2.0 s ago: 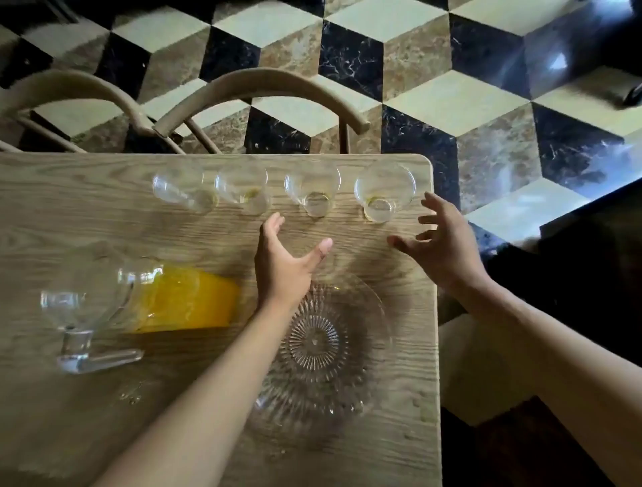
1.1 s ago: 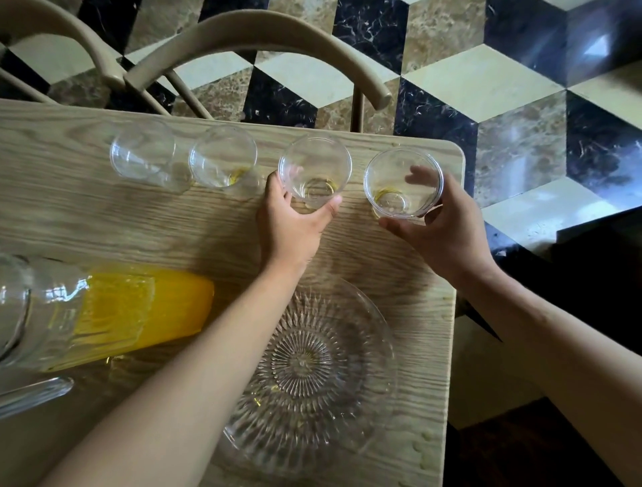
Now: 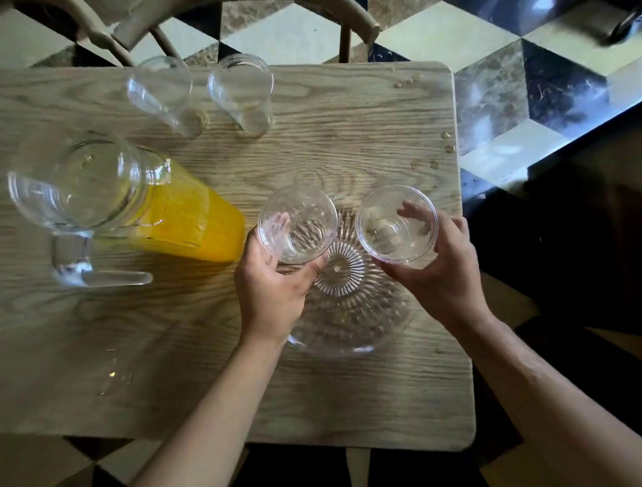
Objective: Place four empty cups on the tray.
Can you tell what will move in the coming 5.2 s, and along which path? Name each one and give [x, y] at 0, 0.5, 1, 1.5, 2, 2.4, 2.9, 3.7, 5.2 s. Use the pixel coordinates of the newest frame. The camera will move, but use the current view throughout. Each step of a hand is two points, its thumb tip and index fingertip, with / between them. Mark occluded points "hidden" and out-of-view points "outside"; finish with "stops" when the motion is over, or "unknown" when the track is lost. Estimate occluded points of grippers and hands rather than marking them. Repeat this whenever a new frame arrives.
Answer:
clear plastic cup: [394, 226] [377, 235] [376, 231] stops
clear plastic cup: [244, 93] [244, 93] [244, 93] [244, 93] [244, 93] [244, 93] [244, 93] [244, 93] outside
clear plastic cup: [167, 94] [167, 94] [167, 94] [167, 94] [167, 94] [167, 94] [167, 94] [167, 94] outside
left hand: [326, 254]/[282, 217] [324, 251]/[281, 217] [323, 262]/[284, 220] [327, 259]/[265, 217] [324, 300]/[256, 254] [289, 304]/[210, 233] outside [189, 145]/[142, 109] outside
right hand: [376, 263]/[406, 207] [362, 271]/[385, 215] [361, 267]/[385, 211] [360, 272]/[393, 207] [364, 291]/[428, 204] [328, 315]/[410, 178] [148, 117]/outside [279, 153]/[285, 85] [228, 40]/outside

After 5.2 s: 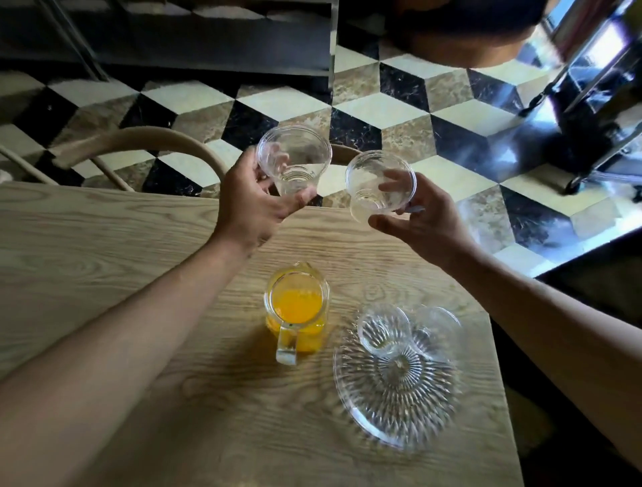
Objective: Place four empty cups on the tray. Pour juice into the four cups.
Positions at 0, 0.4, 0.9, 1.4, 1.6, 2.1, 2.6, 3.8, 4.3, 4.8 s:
clear plastic cup: [378, 186] [444, 208] [470, 340] [445, 397] [445, 398] [436, 395] [440, 394] [447, 397] stops
clear plastic cup: [294, 160] [352, 191] [400, 351] [377, 392] [374, 395] [372, 388] [376, 392] [385, 388] stops
left hand: [312, 194]/[279, 154] [378, 237]/[335, 175] [433, 397]/[376, 332] [396, 423]/[362, 375] [387, 425]/[361, 380] [385, 419]/[355, 370] [384, 424]/[357, 372] [370, 485]/[314, 417] [304, 478]/[241, 411] [284, 363]/[260, 297]
right hand: [371, 221]/[384, 178] [438, 253]/[454, 195] [463, 393]/[479, 336] [439, 439]/[453, 389] [438, 435]/[452, 389] [431, 431]/[444, 384] [434, 430]/[447, 382] [464, 479]/[484, 390] [369, 415]/[372, 364] [297, 357]/[292, 343]

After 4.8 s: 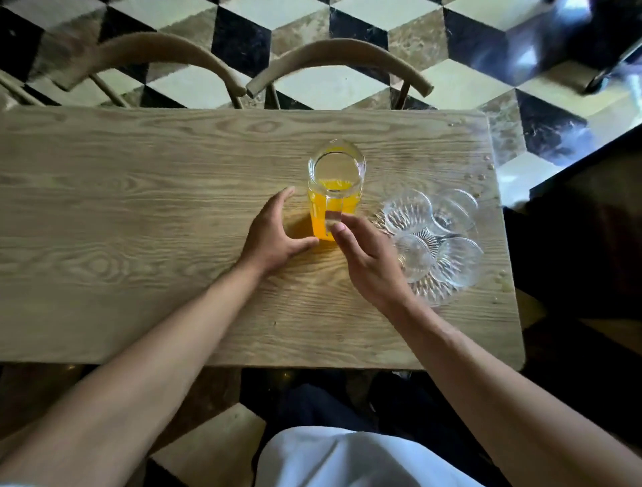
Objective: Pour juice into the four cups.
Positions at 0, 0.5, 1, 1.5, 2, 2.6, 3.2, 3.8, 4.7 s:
glass pitcher of orange juice: [336, 191] [336, 189] [330, 191] [334, 252] [497, 357] [568, 300] [553, 292] [552, 288] [544, 291]
left hand: [320, 244]/[292, 193] [329, 232]/[326, 177] [331, 233]/[322, 188] [345, 291]/[309, 251] [477, 367]/[435, 327] [561, 341]/[502, 294] [568, 320]/[512, 296] [563, 315]/[527, 299] [575, 311]/[542, 303]
right hand: [337, 224]/[330, 218] [338, 217]/[324, 219] [338, 216]/[324, 229] [367, 261]/[358, 287] [550, 349]/[533, 383] [603, 289]/[619, 319] [567, 254]/[568, 286] [536, 242]/[540, 271] [517, 243]/[528, 271]

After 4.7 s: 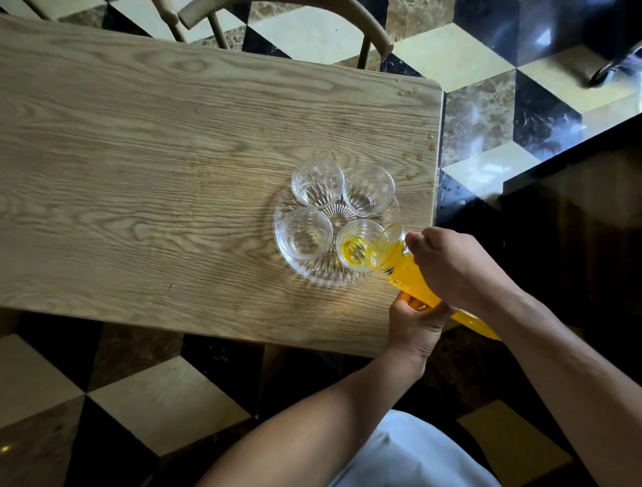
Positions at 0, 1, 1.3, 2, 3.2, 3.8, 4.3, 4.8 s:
glass pitcher of orange juice: [429, 281] [430, 279] [430, 281] [429, 284] [441, 254] [450, 212] [446, 202] [444, 200]
left hand: [464, 305]/[443, 293] [466, 301]/[448, 292] [468, 302]/[449, 292] [466, 308]/[448, 298] [478, 269]/[432, 267] [487, 213]/[442, 240] [477, 198]/[439, 232] [477, 196]/[443, 231]
right hand: [409, 228]/[418, 260] [405, 225]/[416, 253] [407, 227]/[416, 254] [408, 231]/[414, 257] [437, 190]/[441, 229] [428, 154]/[432, 185] [411, 151]/[422, 178] [408, 151]/[419, 178]

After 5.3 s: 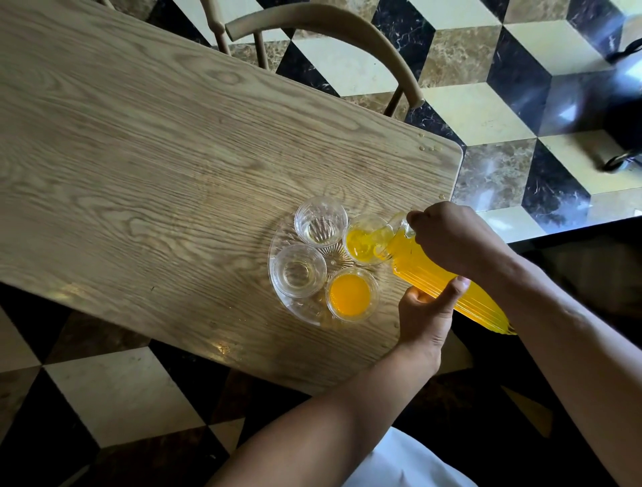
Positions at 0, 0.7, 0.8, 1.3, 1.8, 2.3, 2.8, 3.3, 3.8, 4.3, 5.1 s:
glass pitcher of orange juice: [441, 273] [443, 275] [443, 276] [439, 275] [444, 277] [444, 275] [436, 268] [415, 254] [400, 245] stops
left hand: [476, 280]/[440, 299] [478, 282]/[445, 297] [475, 282]/[443, 298] [472, 289]/[437, 301] [473, 287]/[444, 299] [481, 281]/[448, 296] [465, 274]/[426, 293] [447, 256]/[419, 270] [433, 235]/[408, 260] unknown
right hand: [413, 210]/[421, 239] [414, 209]/[423, 238] [412, 209]/[420, 238] [419, 215]/[419, 239] [422, 218]/[427, 238] [421, 214]/[427, 236] [411, 198]/[416, 230] [376, 186]/[391, 218] [355, 183]/[370, 210] [353, 183]/[366, 207] [356, 186]/[368, 203]

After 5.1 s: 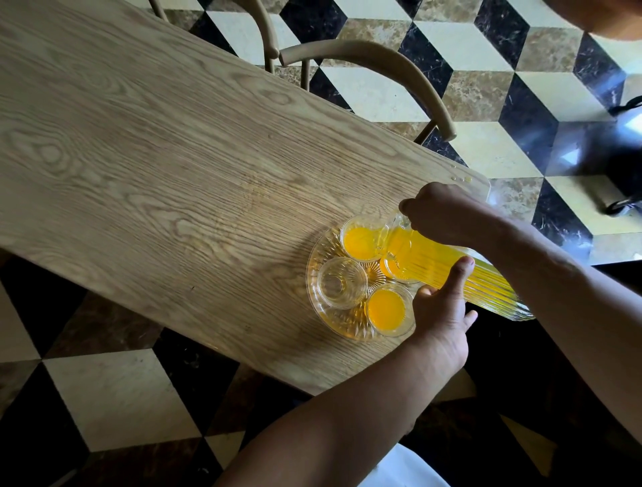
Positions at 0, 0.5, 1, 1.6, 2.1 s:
glass pitcher of orange juice: [443, 264] [446, 264] [444, 261] [437, 295] [418, 313]
right hand: [409, 208]/[417, 225] [417, 204]/[418, 223] [411, 199]/[420, 221] [398, 226]/[412, 256] [383, 246]/[401, 276]

